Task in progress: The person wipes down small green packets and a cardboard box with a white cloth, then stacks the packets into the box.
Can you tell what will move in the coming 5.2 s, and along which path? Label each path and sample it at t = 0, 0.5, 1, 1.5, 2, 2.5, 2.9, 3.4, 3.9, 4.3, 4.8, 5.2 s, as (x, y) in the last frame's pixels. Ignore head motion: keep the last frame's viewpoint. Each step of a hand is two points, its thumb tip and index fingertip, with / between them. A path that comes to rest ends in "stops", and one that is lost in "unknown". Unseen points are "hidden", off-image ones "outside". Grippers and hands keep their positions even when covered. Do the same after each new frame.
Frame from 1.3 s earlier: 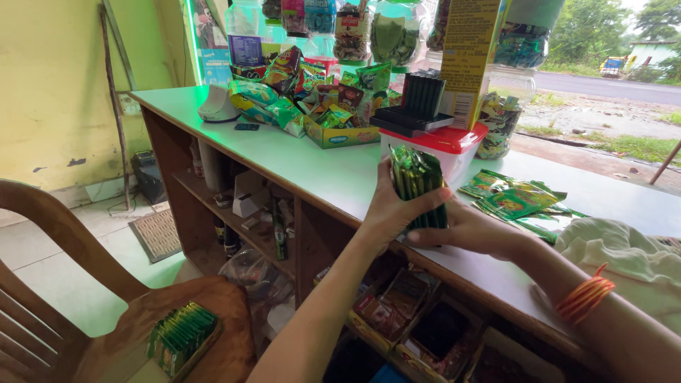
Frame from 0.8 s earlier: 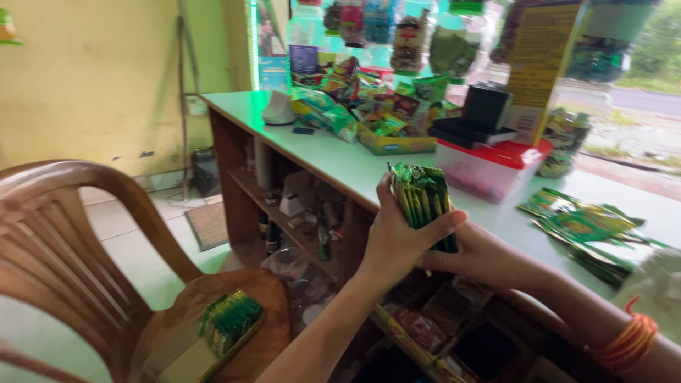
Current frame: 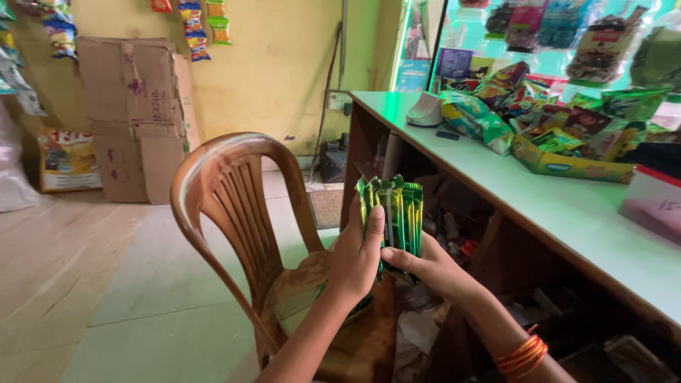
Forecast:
stack of small green packets: (392, 220) (367, 230) (347, 254) (325, 286) (314, 289) (315, 294) (312, 298) (316, 293) stops
left hand: (380, 210)/(366, 183) (372, 222)/(354, 199) (365, 258)/(359, 249) (321, 281)/(327, 282) (303, 291)/(309, 290) (301, 292)/(315, 292) (314, 292)/(302, 297) (311, 288)/(310, 294) (301, 291)/(311, 295) (321, 299)/(316, 305) (324, 294)/(313, 294) (316, 299)/(309, 295)
right hand: (388, 253)/(378, 236) (371, 262)/(366, 236) (351, 286)/(350, 256) (335, 288)/(335, 281) (316, 299)/(324, 277) (317, 306)/(321, 283) (320, 313)/(320, 287) (324, 307)/(324, 286) (316, 307)/(314, 285) (325, 301)/(328, 295) (327, 296)/(329, 292) (322, 300)/(327, 285)

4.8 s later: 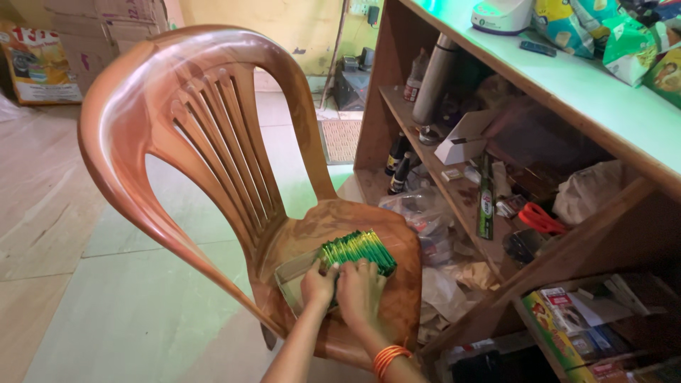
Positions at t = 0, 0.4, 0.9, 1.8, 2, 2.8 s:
stack of small green packets: (334, 261) (331, 263) (332, 272) outside outside hidden
left hand: (337, 265)/(324, 261) (327, 268)/(318, 260) (325, 271)/(313, 262) outside outside unknown
right hand: (343, 274)/(346, 268) (336, 277)/(343, 257) (344, 274)/(350, 254) outside outside unknown

